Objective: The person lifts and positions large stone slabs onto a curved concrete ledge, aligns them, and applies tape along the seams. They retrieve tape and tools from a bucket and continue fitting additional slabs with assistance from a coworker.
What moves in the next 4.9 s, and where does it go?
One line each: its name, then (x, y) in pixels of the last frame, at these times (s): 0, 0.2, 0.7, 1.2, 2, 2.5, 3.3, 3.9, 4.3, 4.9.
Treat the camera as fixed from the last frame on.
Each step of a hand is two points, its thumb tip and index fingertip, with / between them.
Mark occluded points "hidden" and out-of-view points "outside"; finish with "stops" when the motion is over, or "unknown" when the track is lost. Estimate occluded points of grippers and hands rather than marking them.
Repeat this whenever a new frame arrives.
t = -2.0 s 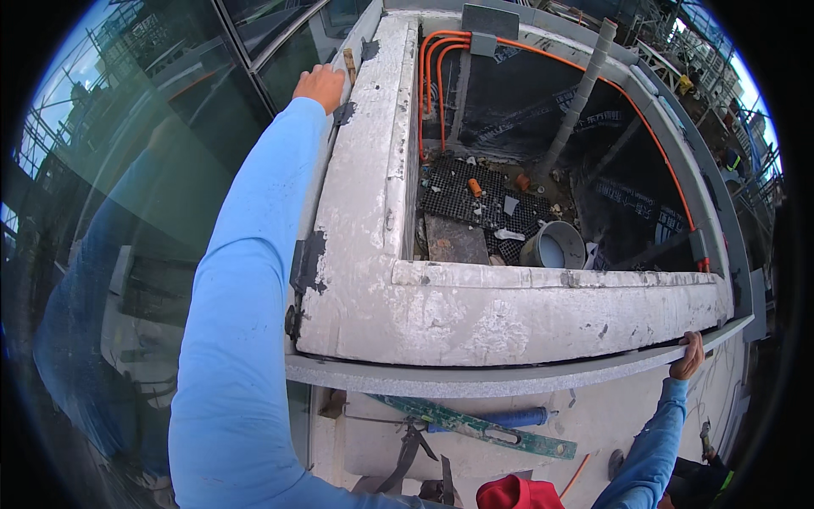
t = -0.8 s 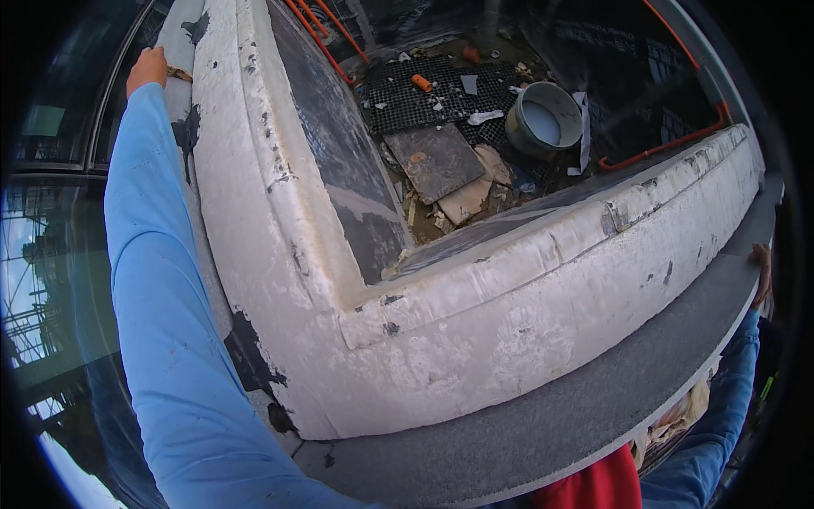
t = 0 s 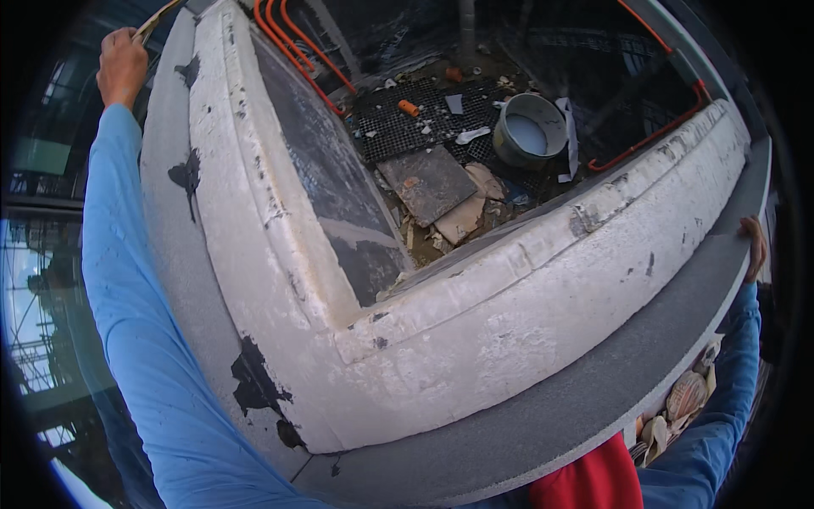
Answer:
wooden wedge shim: (155, 19) outside (729, 419) (674, 314) (647, 249) stops
dark gray granite slab: (585, 401) (613, 330) (638, 296) (658, 332) (641, 349) (670, 382) (740, 276) (753, 261) (760, 265) (760, 263)
dark gray granite slab: (755, 178) (755, 178) (755, 178) (755, 178) (750, 211) (766, 212) (761, 179) stops
left hand: (131, 43)/(122, 44) outside (696, 404)/(723, 393) (655, 320)/(648, 313) (711, 295)/(718, 286) (731, 226)/(738, 180) (726, 229)/(731, 209) (735, 225)/(732, 210) (738, 224)/(736, 206) (738, 221)/(738, 204)
right hand: (751, 232)/(749, 216) (754, 216)/(736, 205) (742, 210)/(727, 203) (739, 197)/(726, 196) (733, 201)/(723, 196) (762, 212)/(766, 181) (744, 187)/(744, 179) (748, 180)/(747, 180) (755, 176)/(752, 177) (756, 175)/(752, 177)

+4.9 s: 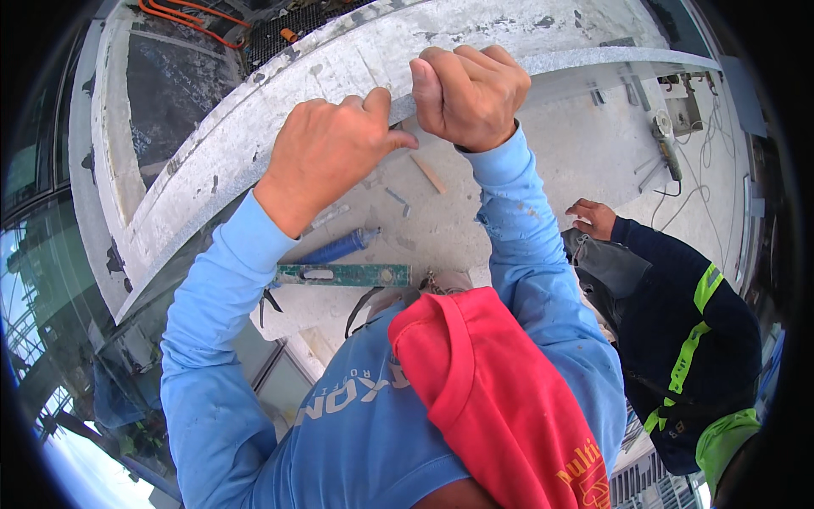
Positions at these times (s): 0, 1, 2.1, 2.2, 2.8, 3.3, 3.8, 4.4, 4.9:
dark gray granite slab: (216, 214) (210, 220) (176, 283) (179, 282) (172, 290) (167, 284) (163, 289) (170, 275) (173, 270)
dark gray granite slab: (579, 79) (571, 70) (561, 120) (563, 113) (557, 127) (565, 136) (562, 130) (569, 139) (520, 141)
left hand: (406, 143)/(365, 118) (410, 142)/(368, 116) (334, 164)/(312, 134) (334, 161)/(309, 130) (335, 155)/(305, 124) (338, 151)/(300, 122) (338, 153)/(299, 126) (336, 141)/(298, 117) (336, 140)/(303, 117)
right hand: (408, 60)/(421, 66) (414, 54)/(426, 64) (423, 57)/(435, 59) (423, 52)/(435, 54) (422, 46)/(432, 49) (427, 37)/(437, 42) (428, 40)/(438, 47) (419, 27)/(436, 26) (316, 59)/(347, 52)

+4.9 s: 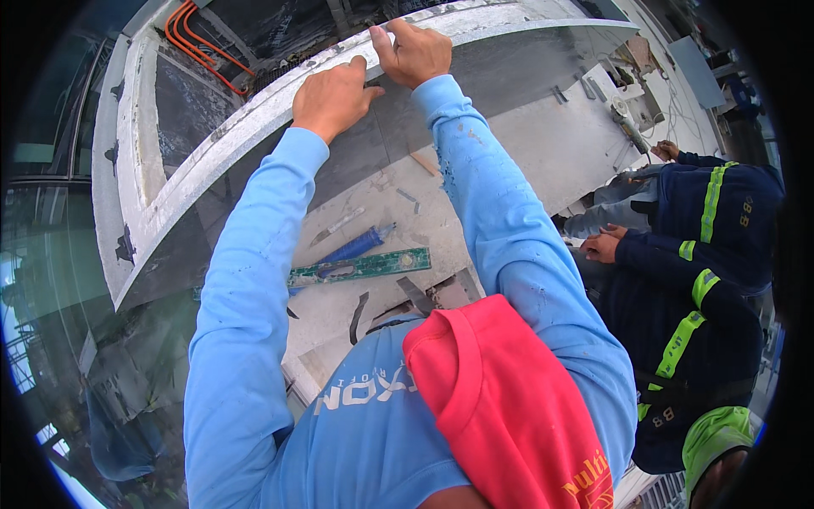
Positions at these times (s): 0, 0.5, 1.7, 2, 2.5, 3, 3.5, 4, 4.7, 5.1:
dark gray granite slab: (210, 204) (218, 199) (343, 128) (348, 134) (370, 149) (352, 191) (344, 212) (401, 159) hidden hidden
dark gray granite slab: (502, 74) (487, 79) (495, 75) (504, 73) (535, 71) (524, 72) (507, 82) (513, 74) (526, 77) (485, 92)
left hand: (378, 93)/(354, 78) (376, 93)/(353, 80) (335, 50)/(342, 71) (371, 91)/(349, 84) (359, 103)/(336, 84) (365, 96)/(345, 70) (356, 92)/(335, 62) (369, 89)/(342, 63) (491, 60)/(477, 46) (458, 67)/(440, 62)
right hand: (372, 35)/(388, 37) (461, 184)/(470, 175) (464, 222)/(468, 221) (468, 139)/(472, 133) (445, 25)/(457, 9) (530, 291)/(547, 274) (650, 245)/(663, 231) (600, 121)/(600, 119) (596, 78)/(587, 76) (598, 94)/(588, 93)

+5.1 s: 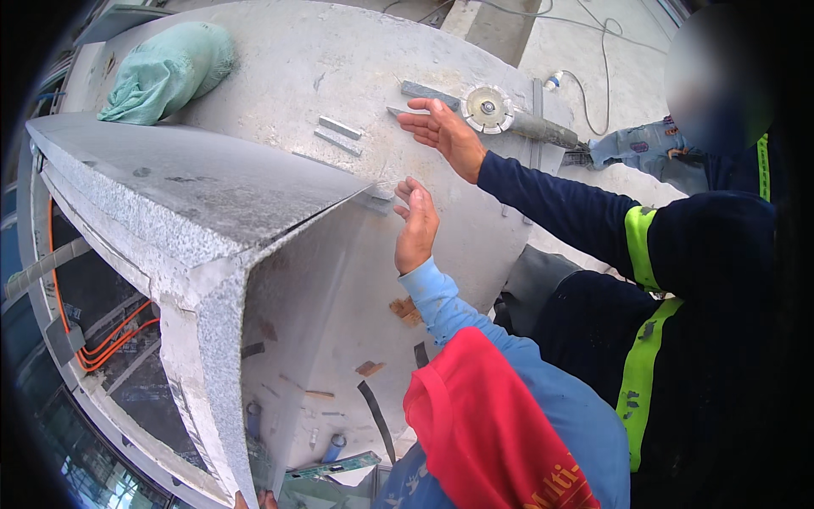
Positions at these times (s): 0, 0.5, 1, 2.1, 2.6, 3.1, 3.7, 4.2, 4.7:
dark gray granite slab: (293, 318) (280, 391) (318, 458) (293, 337) (287, 394) (317, 399) (290, 340) (319, 448) (319, 357)
left hand: (268, 492)/(257, 487) (264, 501)/(247, 501) (270, 499)/(239, 497) (270, 480)/(245, 476) (228, 479)/(226, 467) (254, 452)/(205, 442) (274, 443)/(238, 438) (289, 473)/(251, 457) (286, 454)/(247, 444)
right hand: (421, 191)/(406, 178) (369, 183)/(339, 172) (408, 153)/(386, 134) (365, 233)/(371, 209) (512, 257)/(515, 239) (489, 266)/(482, 237) (392, 221)/(384, 226) (382, 226)/(375, 232) (367, 211)/(361, 219)

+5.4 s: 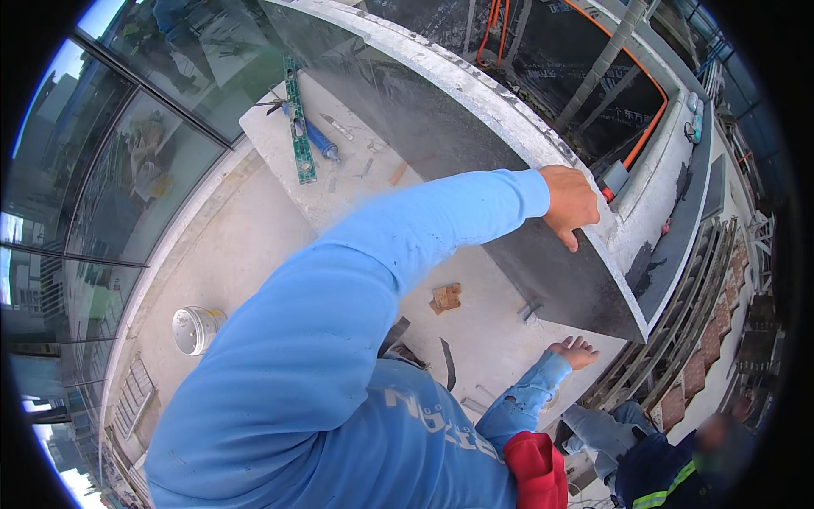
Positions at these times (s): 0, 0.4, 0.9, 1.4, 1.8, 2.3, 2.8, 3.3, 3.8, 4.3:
dark gray granite slab: (343, 64) (343, 64) (343, 64) (343, 64) (343, 64) (343, 64) (286, 28) (311, 69) (331, 82) (327, 68)
dark gray granite slab: (541, 261) (516, 176) (526, 194) (522, 187) (525, 180) (518, 179) (519, 208) (499, 181) (527, 212) (510, 186)
left hand: (571, 249)/(574, 218) (589, 252)/(595, 231) (353, 235)/(357, 222) (253, 273)/(249, 266) (249, 273)/(246, 269) (325, 72)/(329, 62) (393, 67)/(404, 54) (395, 59)/(410, 45) (385, 51)/(402, 36) (388, 59)/(396, 43)
right hand: (600, 354)/(591, 345) (612, 291)/(640, 281) (597, 287)/(631, 265) (600, 273)/(634, 252) (602, 267)/(635, 247) (526, 188)/(568, 167) (539, 202)/(586, 193) (509, 171)/(553, 160) (336, 336)/(348, 348) (393, 353)/(402, 368)

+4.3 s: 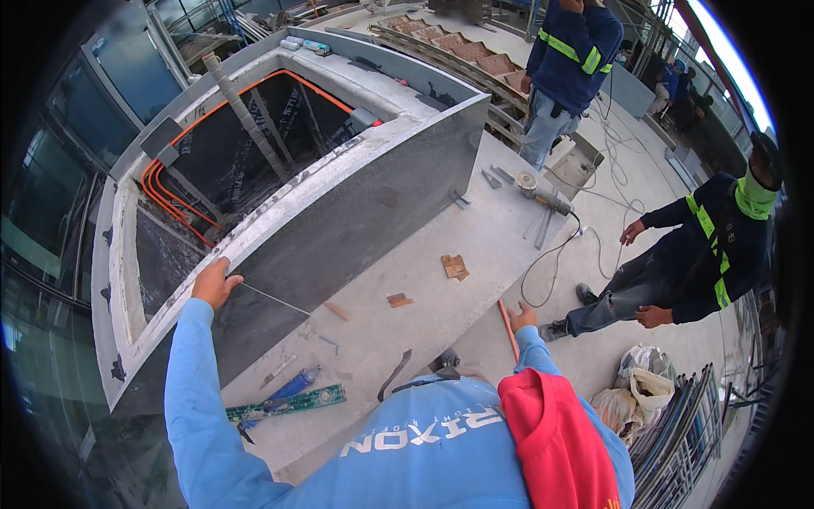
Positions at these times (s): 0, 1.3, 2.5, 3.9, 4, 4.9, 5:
dark gray granite slab: (242, 331) hidden hidden (207, 333) stops
dark gray granite slab: (362, 210) (334, 267) stops
roll of masking tape: hidden hidden hidden outside outside (387, 434) (374, 425)
left hand: (240, 278)/(224, 268) (240, 261)/(222, 250) outside outside outside (369, 430)/(369, 416) (349, 430)/(347, 422)
right hand: (507, 311)/(519, 303) (472, 508)/outside outside outside outside/(482, 508) (385, 451)/(392, 430) (368, 443)/(374, 424)

